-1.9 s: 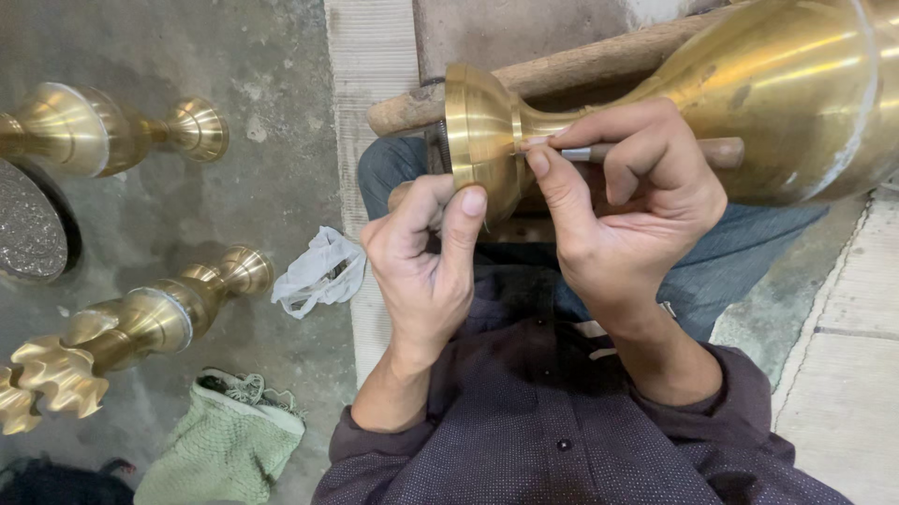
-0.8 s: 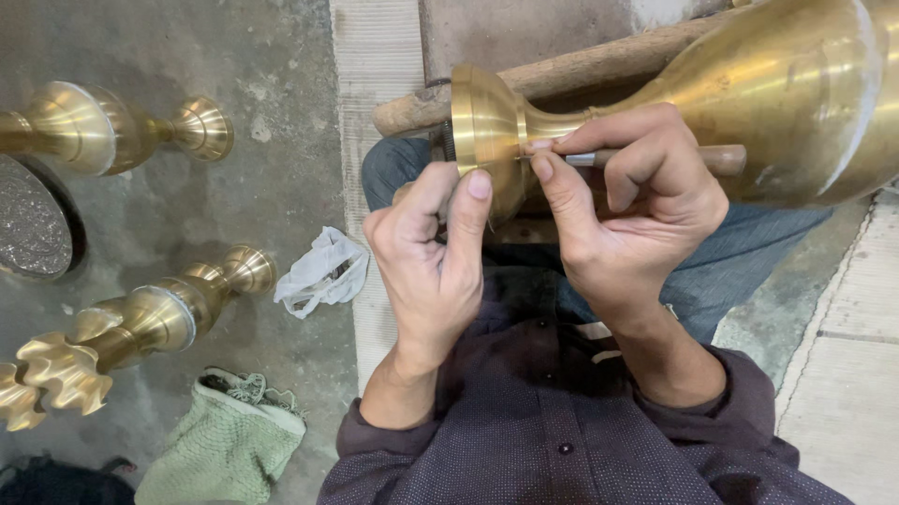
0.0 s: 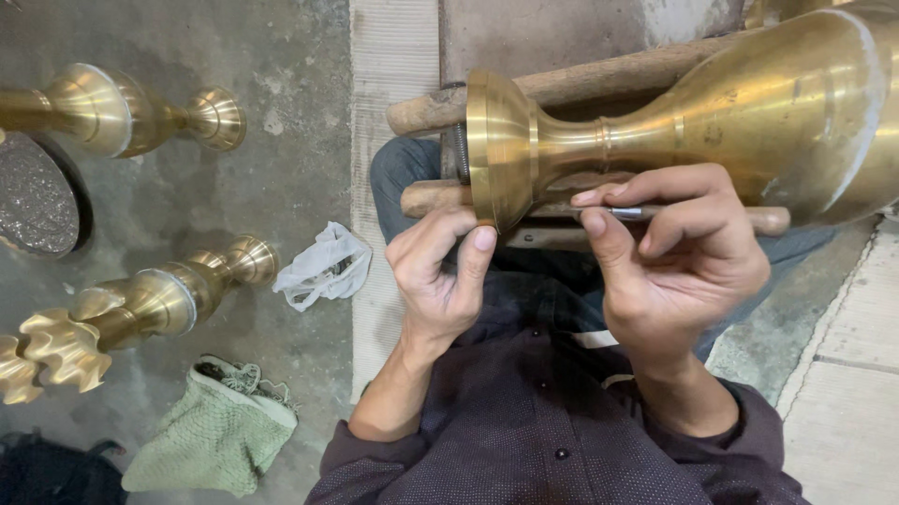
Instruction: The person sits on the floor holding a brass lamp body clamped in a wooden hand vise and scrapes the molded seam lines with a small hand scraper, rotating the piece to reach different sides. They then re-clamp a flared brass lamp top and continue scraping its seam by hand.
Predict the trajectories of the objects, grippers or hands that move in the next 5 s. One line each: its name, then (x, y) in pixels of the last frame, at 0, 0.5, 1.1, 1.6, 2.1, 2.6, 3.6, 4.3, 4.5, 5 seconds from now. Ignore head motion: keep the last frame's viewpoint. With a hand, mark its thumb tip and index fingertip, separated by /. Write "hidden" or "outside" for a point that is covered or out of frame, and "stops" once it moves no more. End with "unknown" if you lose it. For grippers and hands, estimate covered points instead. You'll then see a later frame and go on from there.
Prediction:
wooden-handled hand scraper: (660, 215) (621, 162) (620, 172) stops
left hand: (489, 225)/(480, 226) (495, 223)/(486, 227) (494, 227)/(481, 234) (501, 227)/(496, 215) (505, 226)/(495, 222) (508, 227)/(502, 218) (507, 225)/(497, 218) (498, 213)/(486, 228) (507, 222)/(491, 221) (506, 228)/(487, 232)
right hand: (594, 202)/(648, 240) (555, 157)/(606, 181) (553, 165)/(605, 201) (554, 164)/(611, 209) (552, 163)/(609, 208) (553, 160)/(610, 209) (548, 165)/(608, 222) stops

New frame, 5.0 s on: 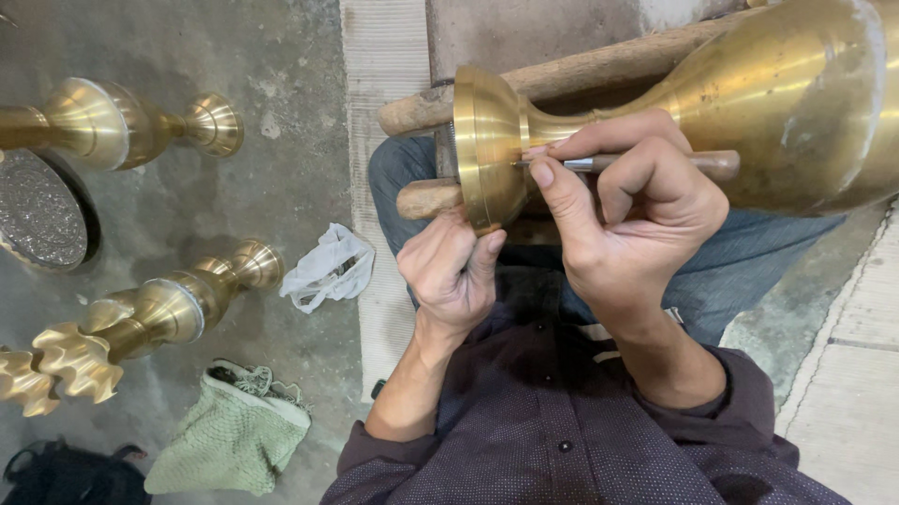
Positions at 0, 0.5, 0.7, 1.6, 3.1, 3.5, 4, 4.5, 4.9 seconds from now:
left hand: (506, 224)/(487, 228) (501, 213)/(473, 243) (492, 205)/(474, 233) (501, 223)/(485, 231) (499, 213)/(479, 233) (488, 198)/(481, 203) (497, 226)/(485, 228) (488, 208)/(465, 242) (483, 206)/(479, 213)

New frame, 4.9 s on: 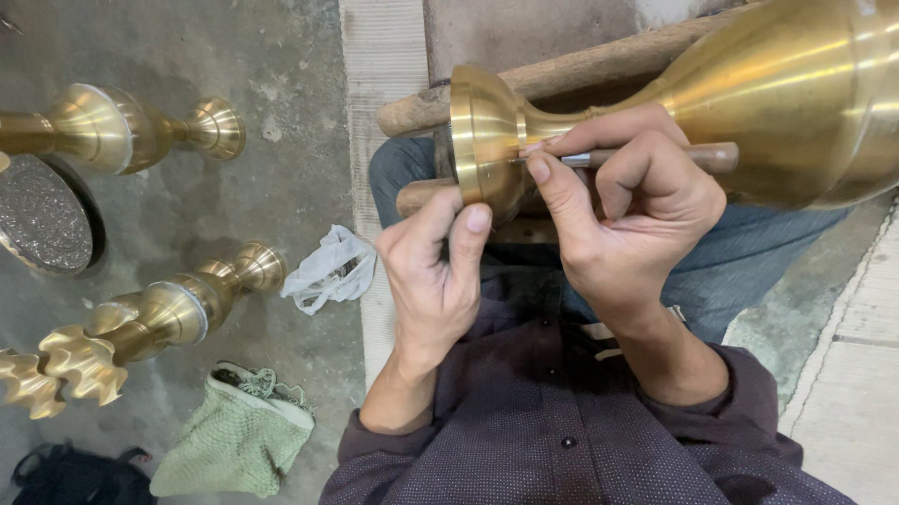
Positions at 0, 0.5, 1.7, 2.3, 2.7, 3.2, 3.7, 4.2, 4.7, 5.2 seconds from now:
left hand: (482, 205)/(479, 212) (498, 224)/(468, 250) (493, 227)/(482, 222) (481, 198)/(478, 200) (485, 227)/(475, 217) (489, 223)/(482, 224) (476, 194)/(471, 203) (504, 222)/(472, 245) (489, 209)/(464, 241) (483, 193)/(479, 199)

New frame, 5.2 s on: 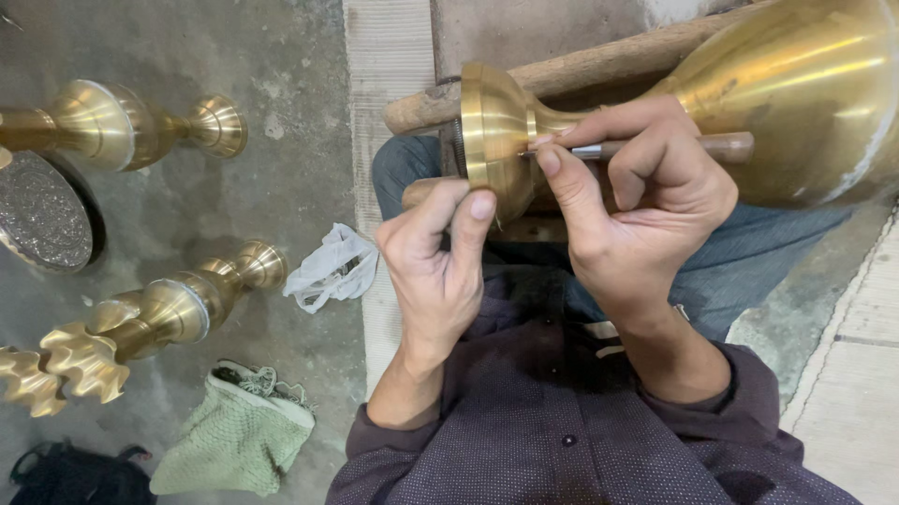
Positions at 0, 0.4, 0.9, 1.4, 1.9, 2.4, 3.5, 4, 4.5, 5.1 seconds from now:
large brass lamp body: (737, 90) (737, 92) (735, 95) (735, 90) (735, 93) (737, 93) (723, 96) (718, 85) (703, 72) (703, 55)
wooden-handled hand scraper: (624, 150) (622, 154) (622, 158) (622, 147) (621, 156) (619, 156) (706, 258) (700, 254) (710, 250) (734, 247)
left hand: (489, 191)/(484, 197) (503, 222)/(478, 241) (494, 200)/(473, 232) (501, 211)/(479, 236) (492, 194)/(475, 229) (488, 178)/(471, 217) (486, 196)/(441, 174) (590, 153)/(583, 69) (585, 89)/(619, 1) (576, 85)/(594, 63)
right hand: (546, 142)/(612, 202) (549, 146)/(616, 210) (544, 149)/(615, 213) (547, 146)/(611, 201) (541, 148)/(612, 211) (543, 148)/(613, 211) (655, 257)/(694, 285) (647, 255)/(680, 280) (657, 250)/(689, 270) (682, 245)/(714, 267)

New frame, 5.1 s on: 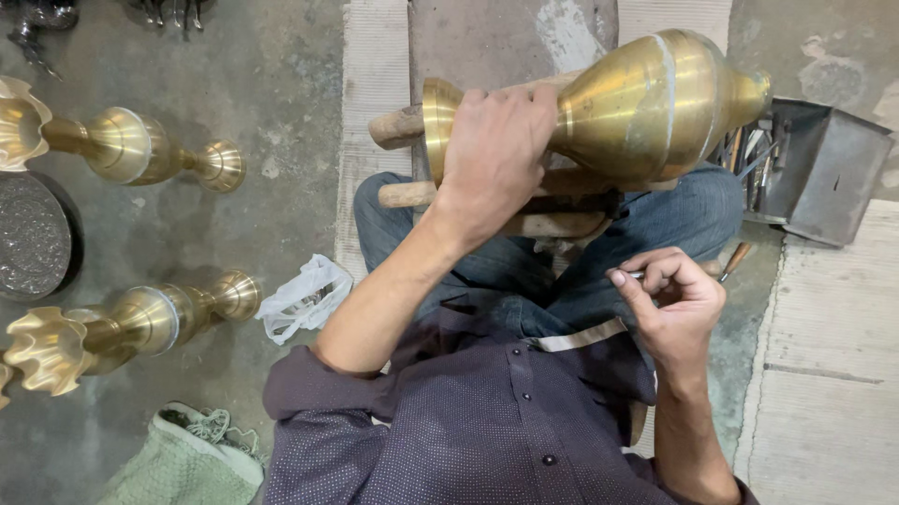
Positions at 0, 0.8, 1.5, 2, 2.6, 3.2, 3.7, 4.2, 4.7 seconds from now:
large brass lamp body: (611, 115) (435, 115) (402, 122) (343, 122) (194, 147) (229, 134) (251, 125) (281, 154) (258, 167)
wooden-handled hand scraper: (660, 272) (660, 266) (680, 280) (759, 237) (748, 101) (714, 72) (766, 89) (833, 112) (811, 158)
flared brass lamp top: (688, 60) (688, 60) (688, 60) (688, 60) (688, 60) (673, 73) (692, 88) (715, 107) (650, 110)
left hand: (522, 136)/(534, 118) (473, 144)/(451, 118) (496, 162)/(471, 109) (458, 169)/(438, 161) (310, 141)/(272, 113) (318, 158)/(300, 141) (332, 145)/(296, 125) (324, 124)/(283, 123) (301, 134)/(256, 146)
right hand: (620, 273)/(646, 290) (621, 267)/(644, 278) (677, 256)/(713, 226) (746, 222)/(832, 188) (709, 93)/(723, 79) (675, 68)/(687, 64) (744, 107)/(751, 102) (754, 157)/(775, 155) (714, 150)/(750, 151)

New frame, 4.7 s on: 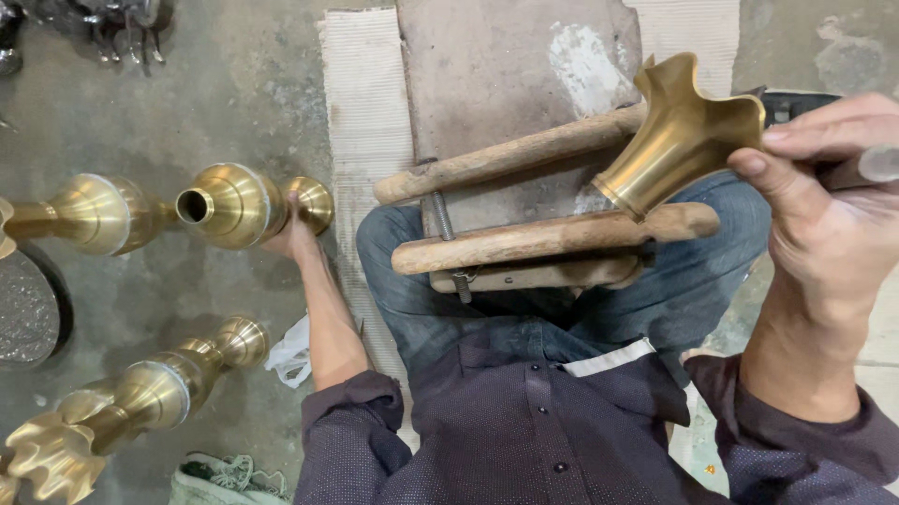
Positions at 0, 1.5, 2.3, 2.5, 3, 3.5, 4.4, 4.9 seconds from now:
wooden-handled hand scraper: (850, 171) (662, 125) (684, 176) (696, 175) (736, 205) (686, 201) (744, 258) (666, 250)
flared brass lamp top: (678, 137) (560, 232) (540, 187) (541, 188) (571, 206) (567, 212) (577, 246) (574, 258)
left hand: (288, 165)/(240, 181) (549, 236)/(551, 164) (540, 213)/(501, 158) (536, 214)/(491, 160) (559, 236)/(512, 179) (559, 237)/(522, 192) (569, 273)/(526, 232) (556, 292)/(513, 242)
right hand: (740, 162)/(781, 163) (614, 132)/(593, 134) (644, 168)/(723, 119) (655, 173)/(752, 118) (680, 206)/(725, 183) (633, 206)/(681, 174) (644, 259)/(672, 223) (613, 284)/(611, 225)

